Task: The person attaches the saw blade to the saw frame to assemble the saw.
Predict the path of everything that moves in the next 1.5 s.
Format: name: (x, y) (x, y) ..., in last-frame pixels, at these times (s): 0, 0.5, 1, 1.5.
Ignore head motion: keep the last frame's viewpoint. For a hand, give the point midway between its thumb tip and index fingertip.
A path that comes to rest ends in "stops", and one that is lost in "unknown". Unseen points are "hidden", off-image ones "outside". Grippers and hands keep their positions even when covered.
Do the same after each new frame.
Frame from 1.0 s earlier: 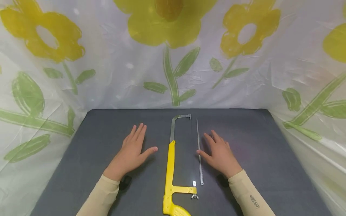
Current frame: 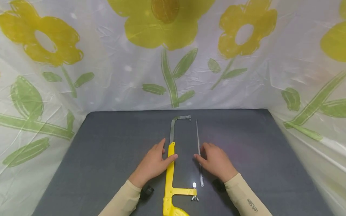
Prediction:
left hand: (167, 147) (169, 154) (168, 155) (168, 157)

